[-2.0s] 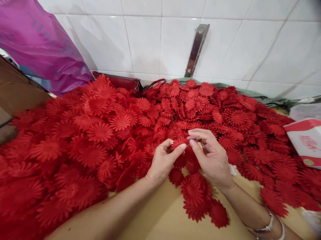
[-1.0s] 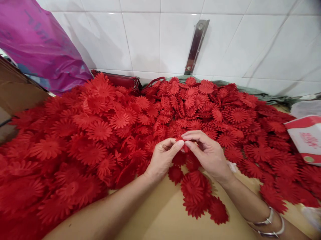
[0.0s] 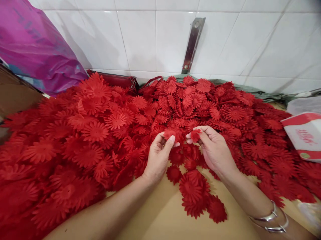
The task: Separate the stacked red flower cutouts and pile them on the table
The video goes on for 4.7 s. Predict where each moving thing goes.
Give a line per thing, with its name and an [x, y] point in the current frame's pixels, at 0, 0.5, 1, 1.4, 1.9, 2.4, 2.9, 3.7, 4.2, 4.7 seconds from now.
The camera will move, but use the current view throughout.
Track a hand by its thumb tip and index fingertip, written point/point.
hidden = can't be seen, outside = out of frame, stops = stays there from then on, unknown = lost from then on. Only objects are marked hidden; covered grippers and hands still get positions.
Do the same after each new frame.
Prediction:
stack of red flower cutouts: [193, 188] [193, 188] [193, 188] [193, 188] [196, 186] [191, 170] [189, 161] outside [223, 208] [188, 153]
red flower cutout: [195, 136] [182, 143] [180, 142] hidden hidden hidden hidden hidden hidden hidden
red flower cutout: [217, 209] [217, 209] [217, 209] [217, 209] [217, 209] [212, 184] [206, 165] hidden hidden hidden
left hand: [175, 136]/[172, 136] [183, 144]/[165, 125] [178, 141]/[167, 129] [167, 137]/[167, 144] [205, 183]/[211, 181] [194, 168]/[196, 157] [190, 159]/[196, 147] outside [213, 204]/[220, 204] [183, 155]/[185, 154]
right hand: [196, 129]/[194, 131] [186, 137]/[184, 141] [182, 141]/[182, 137] [202, 128]/[198, 125] [197, 135]/[195, 136] [219, 167]/[217, 163] [211, 138]/[208, 139] [220, 169]/[216, 171] [198, 138]/[192, 128] [224, 157]/[221, 157]

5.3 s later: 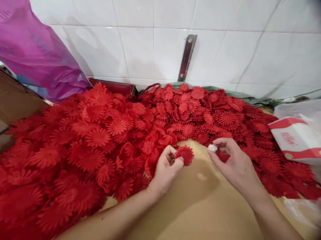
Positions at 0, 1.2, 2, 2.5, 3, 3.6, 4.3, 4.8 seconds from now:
small white tissue wad: [213, 148] [191, 152] [191, 152] [186, 151] [201, 148] [200, 148] [191, 155] [193, 154]
stack of red flower cutouts: [185, 155] [188, 155] [188, 155] [187, 157] [188, 153] [189, 153] [187, 158] [192, 157]
left hand: [185, 153]/[176, 156] [189, 156]/[195, 150] [188, 157]/[193, 149] [189, 158]/[194, 150] [186, 155]/[190, 147] [186, 154]/[190, 148] [188, 153]/[190, 150] [194, 158]/[195, 152]
right hand: [211, 150]/[213, 146] [195, 157]/[191, 153] [195, 159]/[189, 153] [194, 160]/[185, 152] [202, 156]/[196, 148] [204, 155]/[200, 148] [194, 159]/[191, 152] [196, 159]/[191, 155]

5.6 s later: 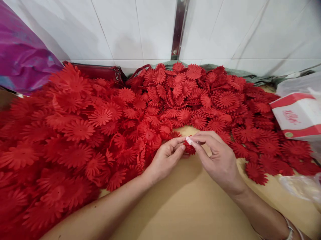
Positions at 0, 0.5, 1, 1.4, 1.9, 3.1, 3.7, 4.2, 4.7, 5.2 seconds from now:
small white tissue wad: [189, 140] [185, 143] [188, 141] [185, 143] [190, 139] [190, 139] [189, 141] [189, 140] [212, 142] hidden
stack of red flower cutouts: [189, 147] [183, 137] [184, 137] [188, 137] [189, 145] [184, 139] [183, 136] [186, 142] [185, 137] [189, 142]
left hand: [191, 146]/[195, 140] [182, 138]/[184, 134] [185, 141]/[187, 138] [187, 148]/[190, 142] [193, 149]/[195, 142] [186, 143]/[186, 136] [183, 140]/[183, 134] [190, 147]/[189, 139] [184, 141]/[183, 133] [188, 147]/[188, 140]
right hand: [194, 143]/[190, 140] [191, 147]/[186, 143] [191, 148]/[184, 143] [189, 148]/[184, 145] [196, 141]/[191, 136] [197, 144]/[191, 138] [194, 145]/[190, 140] [194, 145]/[189, 141] [209, 144]/[204, 140] [189, 149]/[187, 134]

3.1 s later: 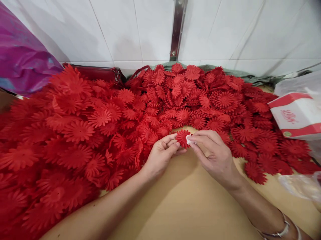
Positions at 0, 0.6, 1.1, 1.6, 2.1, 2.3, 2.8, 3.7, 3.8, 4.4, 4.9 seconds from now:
small white tissue wad: [189, 139] [188, 140] [188, 140] [211, 142] hidden hidden hidden hidden hidden [211, 142] [211, 142]
stack of red flower cutouts: [184, 139] [183, 136] [185, 142] [184, 137] [189, 142] [189, 142] [191, 145] [190, 143] [189, 144] [186, 144] [190, 142]
left hand: [185, 143]/[185, 136] [182, 140]/[182, 134] [189, 147]/[188, 139] [183, 141]/[182, 133] [187, 146]/[187, 140] [186, 145]/[185, 140] [189, 148]/[190, 139] [189, 148]/[189, 141] [188, 147]/[187, 141] [185, 145]/[184, 142] [183, 141]/[187, 140]
right hand: [196, 144]/[190, 138] [193, 145]/[189, 140] [193, 145]/[188, 141] [209, 144]/[204, 140] [188, 148]/[186, 134] [187, 149]/[185, 137] [189, 150]/[185, 143] [191, 147]/[187, 145] [190, 148]/[187, 143] [190, 146]/[186, 139] [193, 140]/[188, 134]

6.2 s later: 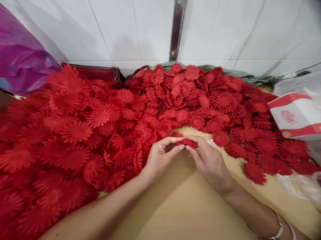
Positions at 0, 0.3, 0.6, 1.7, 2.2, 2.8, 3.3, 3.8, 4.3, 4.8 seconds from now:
left hand: [187, 146]/[187, 142] [186, 145]/[187, 141] [187, 148]/[186, 143] [183, 146]/[185, 139] [185, 148]/[184, 141] [185, 147]/[184, 146] [183, 144]/[181, 141] [186, 147]/[183, 137] [186, 148]/[187, 146] [187, 149]/[186, 149]
right hand: [188, 147]/[185, 138] [189, 147]/[186, 140] [191, 146]/[185, 136] [188, 146]/[183, 146] [186, 150]/[178, 141] [186, 150]/[184, 149] [191, 146]/[187, 138] [192, 144]/[190, 146] [193, 149]/[187, 139] [191, 148]/[188, 147]

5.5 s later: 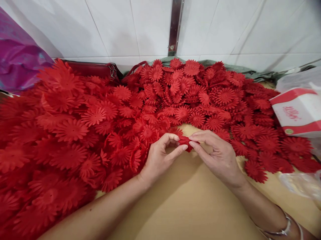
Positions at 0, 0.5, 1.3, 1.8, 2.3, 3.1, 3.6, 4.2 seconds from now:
stack of red flower cutouts: [186, 142] [186, 140] [199, 130] [200, 132] [185, 139] [178, 134] [182, 137] [186, 142]
left hand: [187, 147]/[181, 142] [185, 145]/[182, 142] [170, 134]/[167, 133] [169, 133]/[166, 132] [183, 143]/[179, 142] [173, 136]/[170, 136] [178, 138]/[173, 138] [186, 144]/[181, 143]
right hand: [192, 144]/[189, 141] [194, 142]/[190, 144] [204, 132]/[202, 133] [198, 137]/[202, 129] [190, 144]/[189, 138] [204, 133]/[204, 134] [195, 141]/[192, 135] [195, 140]/[192, 142]

